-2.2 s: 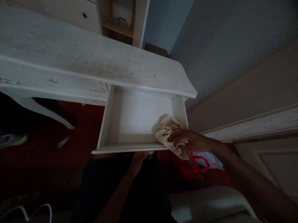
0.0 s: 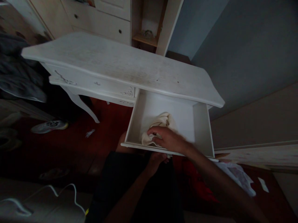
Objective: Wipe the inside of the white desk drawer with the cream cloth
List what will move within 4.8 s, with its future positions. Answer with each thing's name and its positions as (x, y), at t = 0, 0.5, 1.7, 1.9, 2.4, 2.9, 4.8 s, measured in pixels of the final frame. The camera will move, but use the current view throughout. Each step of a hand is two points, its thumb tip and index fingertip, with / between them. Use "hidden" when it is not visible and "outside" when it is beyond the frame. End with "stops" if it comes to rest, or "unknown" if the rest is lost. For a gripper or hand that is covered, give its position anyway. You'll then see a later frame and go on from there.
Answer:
cream cloth: (157, 128) (168, 132) (175, 137) (180, 138) (180, 135) (178, 113) hidden
white desk drawer: (170, 124) (168, 123) (161, 125) (161, 124) (161, 125) (162, 124) (159, 125)
right hand: (154, 137)/(147, 135) (175, 130)/(170, 120) (179, 145)/(170, 132) (198, 148)/(178, 130) (193, 135)/(179, 126) (188, 109)/(184, 102) unknown

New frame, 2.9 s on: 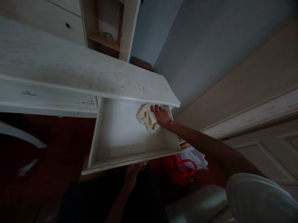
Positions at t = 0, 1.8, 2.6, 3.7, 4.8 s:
cream cloth: (149, 117) hidden (148, 135) (150, 137) (151, 138)

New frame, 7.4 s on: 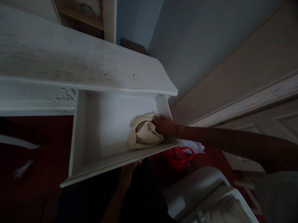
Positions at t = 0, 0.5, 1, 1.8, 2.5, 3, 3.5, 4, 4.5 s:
cream cloth: (146, 132) (143, 112) (143, 130) (100, 139) (103, 117) (112, 121) (106, 130) (103, 128) (129, 127)
white desk drawer: (122, 130) (125, 130) (132, 127) stops
right hand: (155, 128)/(152, 126) (149, 104)/(148, 103) (152, 130)/(150, 125) (103, 147)/(102, 137) (109, 135)/(103, 102) (94, 137)/(92, 127) (99, 157)/(95, 163) (98, 158)/(98, 161) (130, 151)/(131, 152)

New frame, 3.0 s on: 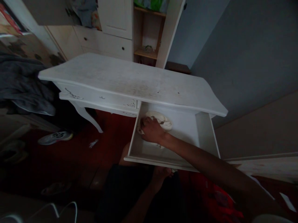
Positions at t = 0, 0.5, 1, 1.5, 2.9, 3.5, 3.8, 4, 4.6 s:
cream cloth: (155, 126) (150, 132) (148, 130) (167, 135) (149, 139) (185, 158) (202, 159) (204, 139) (190, 120)
white desk drawer: (173, 136) (173, 135) (174, 136) (172, 136) (172, 134) (167, 134) (163, 136) stops
left hand: (170, 168)/(172, 174) (170, 169)/(172, 172) (170, 169)/(171, 172) (170, 168)/(170, 173) (171, 168)/(173, 173) (171, 168)/(172, 173) (170, 167)/(172, 173) (169, 166)/(172, 172) (169, 166)/(171, 167)
right hand: (142, 135)/(141, 126) (143, 151)/(139, 154) (142, 151)/(141, 154) (165, 156)/(166, 158) (148, 141)/(145, 132) (188, 166)/(184, 157) (204, 166)/(198, 151) (203, 145)/(200, 133) (185, 123)/(185, 118)

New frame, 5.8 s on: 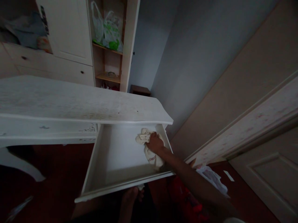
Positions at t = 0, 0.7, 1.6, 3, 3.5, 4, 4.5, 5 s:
cream cloth: (150, 146) (138, 141) (114, 168) (145, 111) stops
white desk drawer: (129, 157) (135, 156) (136, 154) (133, 154) (134, 152) (136, 152) (137, 147) (137, 140)
left hand: (136, 187)/(141, 189) (136, 188)/(143, 192) (136, 188)/(142, 193) (134, 189)/(140, 192) (136, 189)/(142, 190) (135, 185)/(144, 190) (138, 170)/(148, 173) (135, 150)/(140, 157)
right hand: (147, 143)/(150, 135) (132, 135)/(137, 130) (114, 173)/(103, 174) (148, 109)/(146, 102) (162, 105)/(159, 112) unknown

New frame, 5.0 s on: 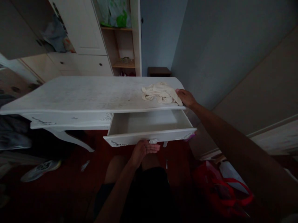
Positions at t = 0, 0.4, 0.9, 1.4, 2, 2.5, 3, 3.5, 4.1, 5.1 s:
white desk drawer: (150, 128) (147, 120) stops
left hand: (147, 139)/(153, 146) (146, 124)/(151, 128) (146, 116)/(149, 117) (149, 119)/(150, 120) (113, 87)/(115, 89) (113, 88)/(115, 89) (111, 86)/(113, 87) (109, 86)/(110, 86) (114, 87)/(115, 88) (111, 86)/(113, 87)
right hand: (176, 89)/(176, 96) (176, 89)/(174, 95) (176, 91)/(173, 93) (175, 91)/(173, 94) (177, 89)/(175, 92) (177, 89)/(177, 92) (190, 86)/(189, 90) (176, 111)/(174, 117) (152, 113)/(143, 118) (150, 118)/(146, 122)

